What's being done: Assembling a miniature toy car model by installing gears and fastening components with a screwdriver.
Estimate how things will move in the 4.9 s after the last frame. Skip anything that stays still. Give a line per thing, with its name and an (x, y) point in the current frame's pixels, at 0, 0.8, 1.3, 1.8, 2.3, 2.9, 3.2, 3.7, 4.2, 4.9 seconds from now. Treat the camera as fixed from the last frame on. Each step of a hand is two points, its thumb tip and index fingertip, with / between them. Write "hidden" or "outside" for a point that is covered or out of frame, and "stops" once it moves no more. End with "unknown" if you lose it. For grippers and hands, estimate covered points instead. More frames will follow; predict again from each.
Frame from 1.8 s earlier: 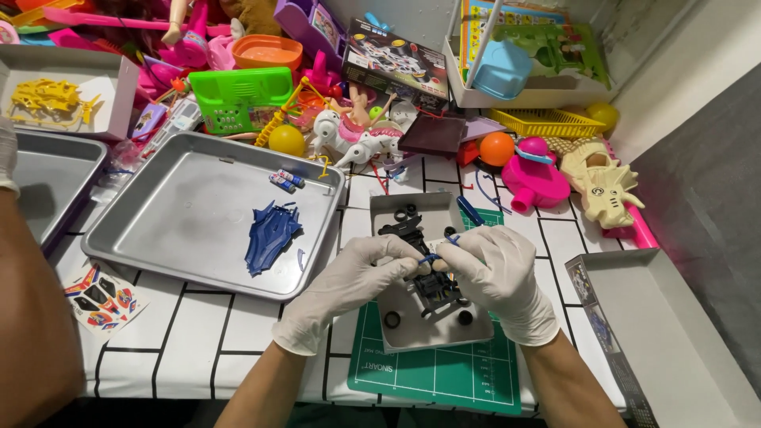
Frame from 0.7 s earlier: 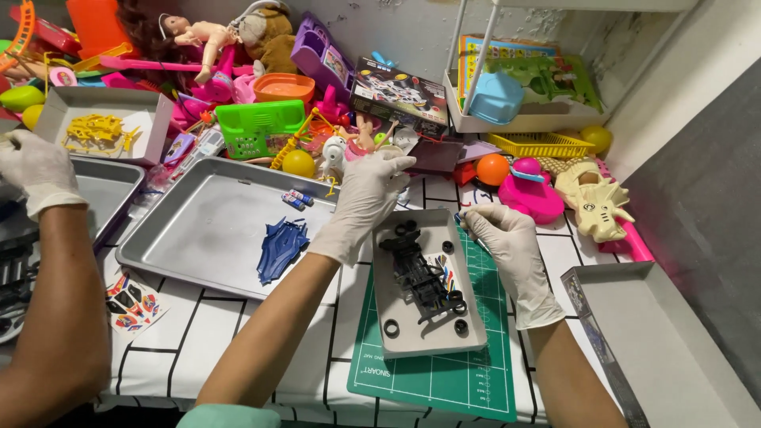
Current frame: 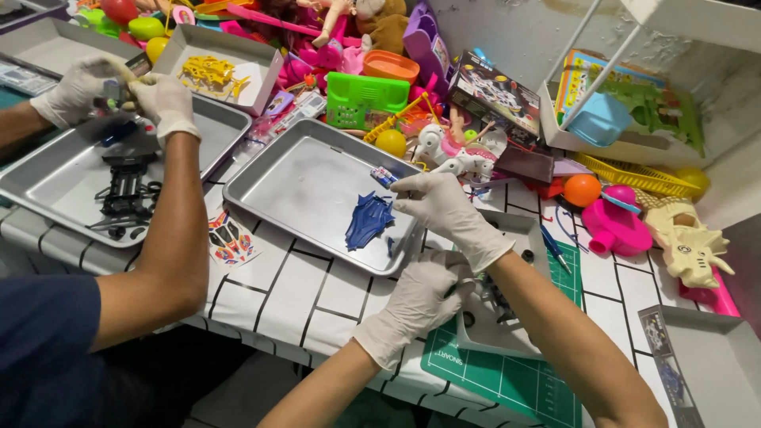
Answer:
black toy car chassis: (497, 300) (497, 300) (502, 279) (508, 254) (518, 238) (478, 192) (469, 189) (460, 187) (483, 208) (500, 238)
clear plastic bag of small parts: hidden hidden hidden hidden (520, 265) (520, 265) (512, 266) (503, 268) (596, 243) (597, 243)
left hand: (474, 283)/(461, 284) (488, 261)/(488, 224) (488, 259)/(486, 230) (500, 226)/(492, 199) (505, 236)/(481, 184) (469, 208)/(450, 176) (458, 202)/(441, 176) (452, 199)/(437, 179) (469, 215)/(458, 193) (484, 245)/(474, 206)
right hand: (398, 208)/(389, 190) (555, 227)/(557, 204) (555, 199)/(542, 187) (531, 271)/(524, 239) (532, 247)/(536, 238) (552, 245)/(551, 232) (503, 291)/(503, 265) (505, 287)/(508, 282) (597, 232)/(595, 226) (599, 228)/(597, 219)

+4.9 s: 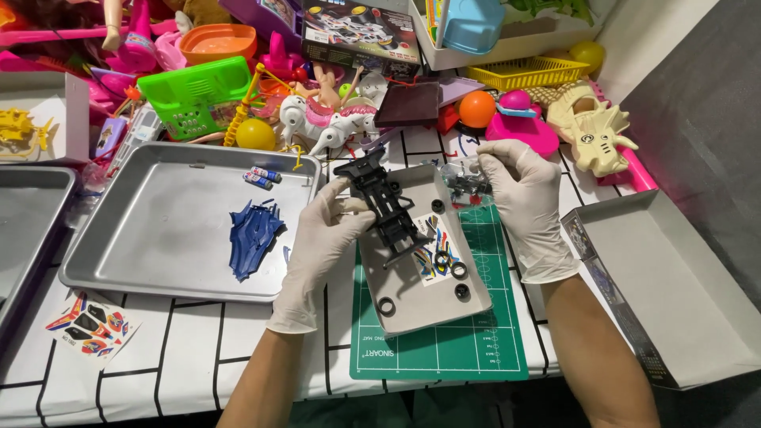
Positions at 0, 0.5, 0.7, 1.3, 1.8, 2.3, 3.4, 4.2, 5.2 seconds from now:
black toy car chassis: (384, 206) (345, 194) (353, 195) (414, 257) (400, 264) stops
clear plastic bag of small parts: (465, 184) (459, 186) (451, 194) (447, 203) (419, 230) (404, 226) (408, 241) (392, 223) (403, 227)
left hand: (373, 218)/(352, 177) (329, 200)/(314, 163) (336, 200)/(321, 167) (405, 246)/(400, 202) (415, 237)/(412, 206) (409, 240)/(404, 200) (407, 226)/(408, 225) (381, 202)/(382, 197) (406, 227)/(392, 206)
right hand: (480, 156)/(473, 146) (472, 158)/(467, 151) (460, 165)/(455, 156) (451, 169)/(448, 163) (417, 197)/(411, 191) (415, 226)/(408, 207) (401, 240)/(405, 220) (400, 231)/(409, 219) (410, 231)/(403, 195)

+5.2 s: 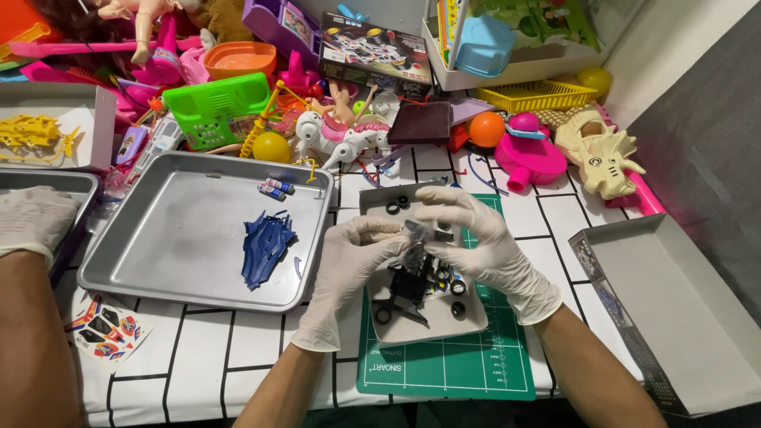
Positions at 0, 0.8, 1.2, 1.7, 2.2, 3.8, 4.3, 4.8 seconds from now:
clear plastic bag of small parts: (415, 244) (414, 243) (411, 239) (393, 224) (375, 204) hidden hidden hidden
left hand: (415, 243)/(403, 222) (403, 224)/(399, 221) (397, 214)/(396, 208) (368, 211)/(369, 195) (360, 209)/(364, 199) (368, 207)/(366, 200) (372, 237)/(354, 208) (363, 232)/(362, 205)
right hand: (420, 247)/(414, 212) (429, 236)/(416, 218) (419, 240)/(410, 219) (429, 216)/(412, 203) (412, 191)/(398, 196) unknown

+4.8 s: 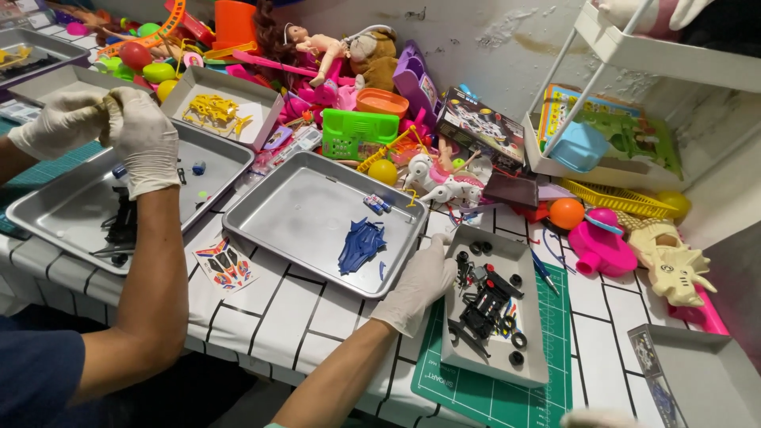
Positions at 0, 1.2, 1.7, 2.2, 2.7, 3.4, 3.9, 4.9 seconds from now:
black toy car chassis: (485, 309) (408, 201) (372, 192) (344, 246) stops
small grey cardboard box: (493, 306) (403, 189) (367, 165) (348, 183) (384, 163) (505, 222) outside (718, 390)
silver metal tray: (325, 222) (317, 228) (322, 228) (334, 247) stops
black rubber tire: (454, 339) (382, 248) hidden hidden hidden hidden hidden hidden
black toy wheel: (516, 358) (430, 253) hidden hidden hidden hidden hidden hidden
left hand: (452, 264)/(454, 243) (320, 169)/(309, 158) (325, 283)/(316, 276) (355, 307)/(348, 298) (351, 261)/(351, 239) (460, 238)/(450, 210) (529, 379)/(533, 351) (451, 378)/(461, 362)
right hand: (632, 402)/(617, 379) (434, 204)/(446, 167) (391, 197)/(405, 150) (386, 215)/(375, 177) (406, 206)/(415, 156) (556, 275)/(555, 233) outside (551, 290)/(567, 264)

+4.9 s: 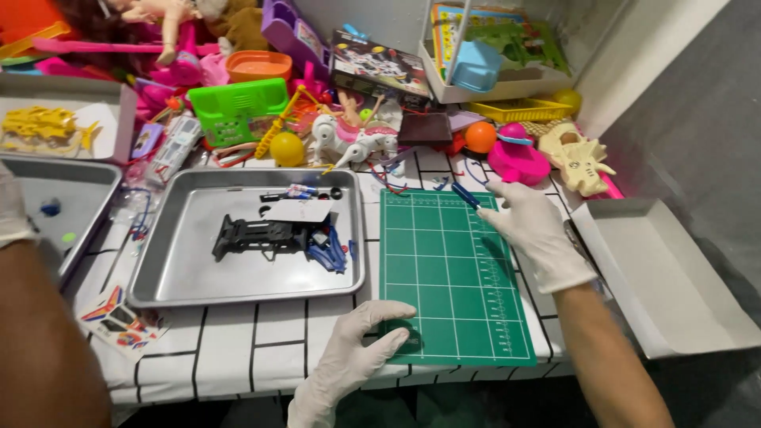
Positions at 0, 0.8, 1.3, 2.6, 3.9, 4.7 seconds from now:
black toy car chassis: (262, 238) (262, 238) (262, 238) (286, 231) (234, 240) (234, 240)
colorful striped sticker sheet: (297, 212) hidden hidden (222, 204) hidden (230, 197)
blue screwdriver: (467, 197) (256, 209) (237, 204) (237, 204) (237, 204) hidden
blue toy car body shell: (326, 251) (326, 251) (326, 251) (313, 242) (322, 238) (322, 238)
small black wheel hub: hidden hidden hidden hidden (285, 214) (353, 210)
left hand: (406, 332)/(412, 313) (395, 323)/(402, 313) (386, 322)/(393, 317) (295, 255)/(299, 207) (199, 194)/(202, 183) (295, 209)/(294, 200)
right hand: (479, 212)/(487, 183) (267, 208)/(258, 206) (307, 198)/(298, 197) (322, 214)/(314, 207) (426, 214)/(412, 206) (432, 217)/(422, 205)

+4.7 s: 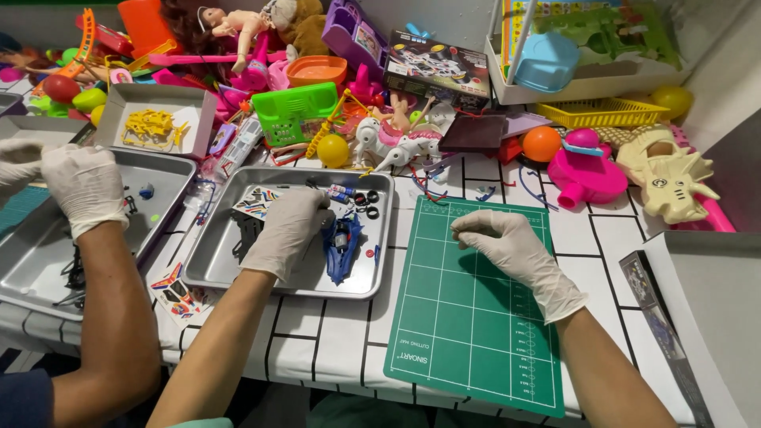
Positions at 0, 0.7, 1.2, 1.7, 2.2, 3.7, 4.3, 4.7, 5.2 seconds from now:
small black wheel hub: (384, 220) (457, 225) (456, 229) (455, 230) (452, 228) (460, 232) (466, 235) stops
left hand: (328, 214)/(329, 205) (449, 224)/(460, 205) (451, 228)/(461, 210) (451, 229)/(461, 209) (450, 224)/(454, 206) (456, 230)/(459, 209) (450, 233)/(458, 216) (452, 237)/(454, 218) (454, 241)/(454, 222)
right hand: (458, 237)/(448, 224) (482, 228)/(475, 222) (475, 234)/(462, 229) (477, 233)/(462, 231) (474, 236)/(457, 234) (473, 235)/(456, 229) (476, 243)/(462, 242) (479, 245)/(464, 242) (475, 251)/(462, 244)

